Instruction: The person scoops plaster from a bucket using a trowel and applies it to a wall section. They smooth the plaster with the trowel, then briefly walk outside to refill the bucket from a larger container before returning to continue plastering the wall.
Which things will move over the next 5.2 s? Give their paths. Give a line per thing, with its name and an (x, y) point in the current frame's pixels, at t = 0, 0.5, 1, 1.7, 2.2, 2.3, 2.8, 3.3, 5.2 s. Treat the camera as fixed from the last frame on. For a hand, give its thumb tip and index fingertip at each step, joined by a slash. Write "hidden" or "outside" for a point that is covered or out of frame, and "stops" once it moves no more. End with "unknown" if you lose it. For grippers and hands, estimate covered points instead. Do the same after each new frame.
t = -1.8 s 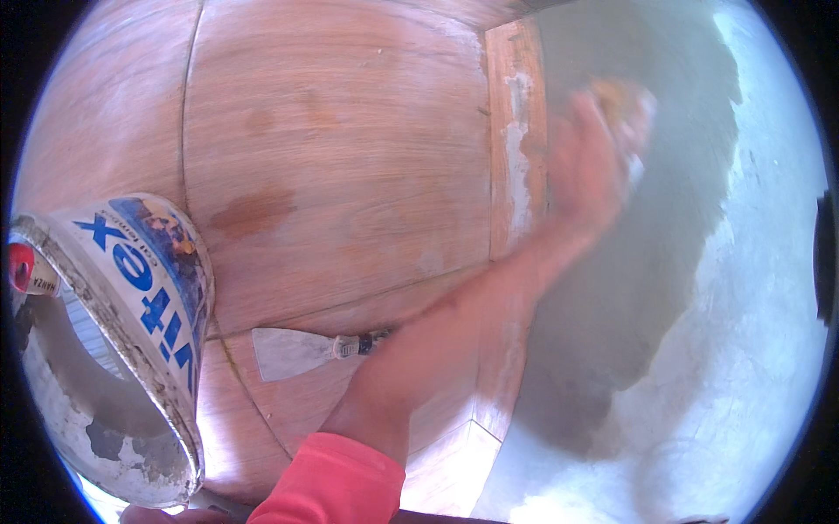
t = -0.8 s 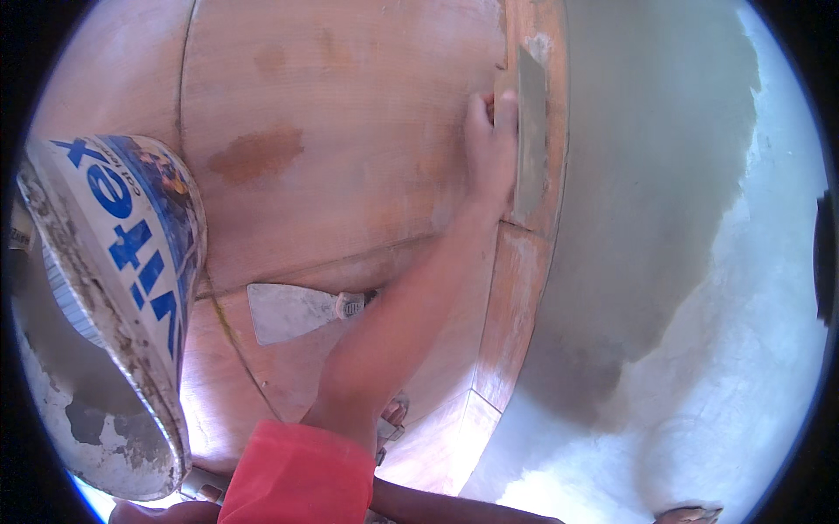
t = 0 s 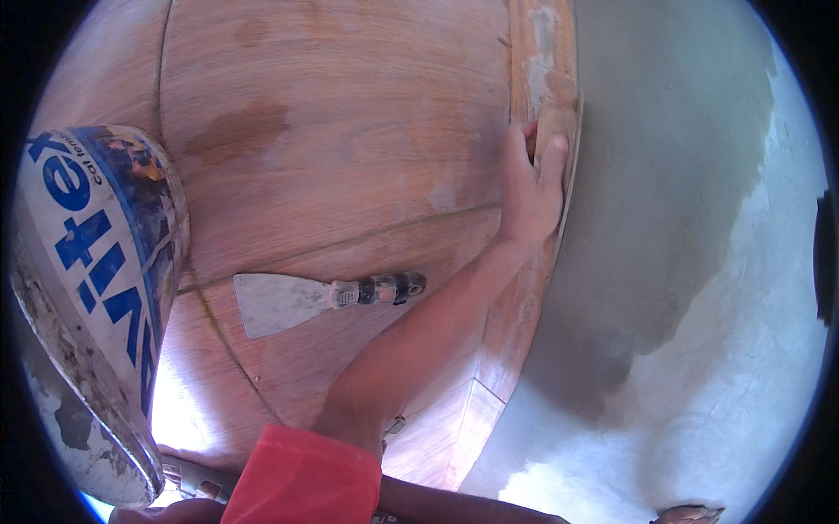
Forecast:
wooden-handled plastering trowel: (560, 168) (543, 145) (616, 216) (638, 148) (624, 361) (589, 265) (600, 381) (582, 452) (517, 360)
left hand: (560, 140)/(539, 129) (535, 125)/(508, 111) (616, 219)/(583, 182) (640, 143)/(610, 111) (613, 381)/(612, 340) (588, 273)/(551, 230) (582, 407)/(579, 370) (573, 464)/(582, 432) (514, 346)/(509, 323)

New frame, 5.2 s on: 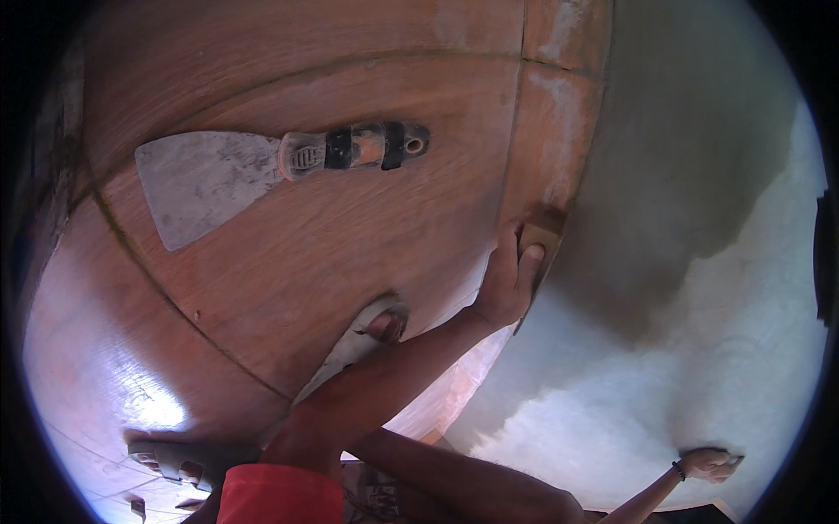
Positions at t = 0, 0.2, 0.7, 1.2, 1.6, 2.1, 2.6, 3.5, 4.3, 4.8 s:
wooden-handled plastering trowel: (540, 262) (540, 197) (567, 180) (618, 197) (581, 230) (569, 152) (573, 162) (548, 248) (569, 182) (546, 252)
left hand: (537, 243)/(527, 214) (533, 178)/(520, 153) (566, 156)/(548, 134) (626, 218)/(594, 174) (587, 202)/(577, 182) (555, 112)/(552, 109) (565, 133)/(551, 113) (536, 235)/(525, 206) (559, 160)/(542, 136) (538, 243)/(526, 213)

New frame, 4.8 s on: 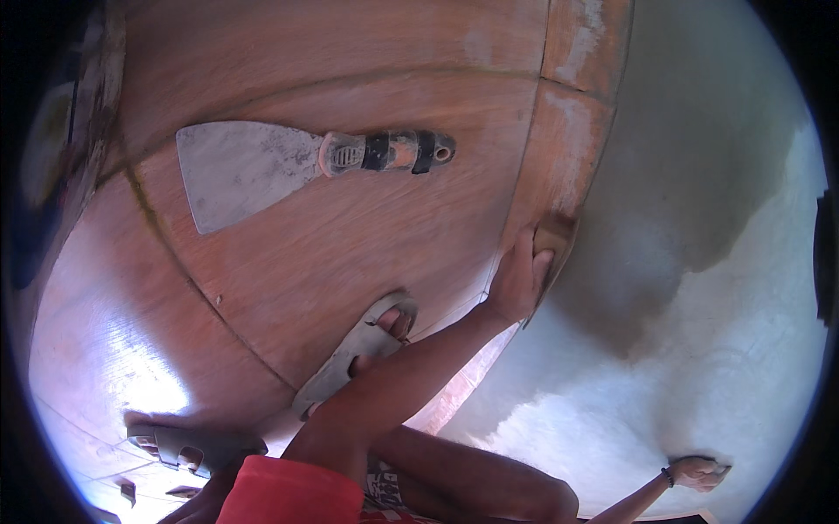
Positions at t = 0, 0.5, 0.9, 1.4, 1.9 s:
wooden-handled plastering trowel: (551, 259) (557, 177) (572, 202) (543, 283) (566, 167)
left hand: (544, 251)/(534, 222) (545, 155)/(535, 134) (566, 190)/(549, 163) (541, 278)/(530, 247) (556, 138)/(545, 124)

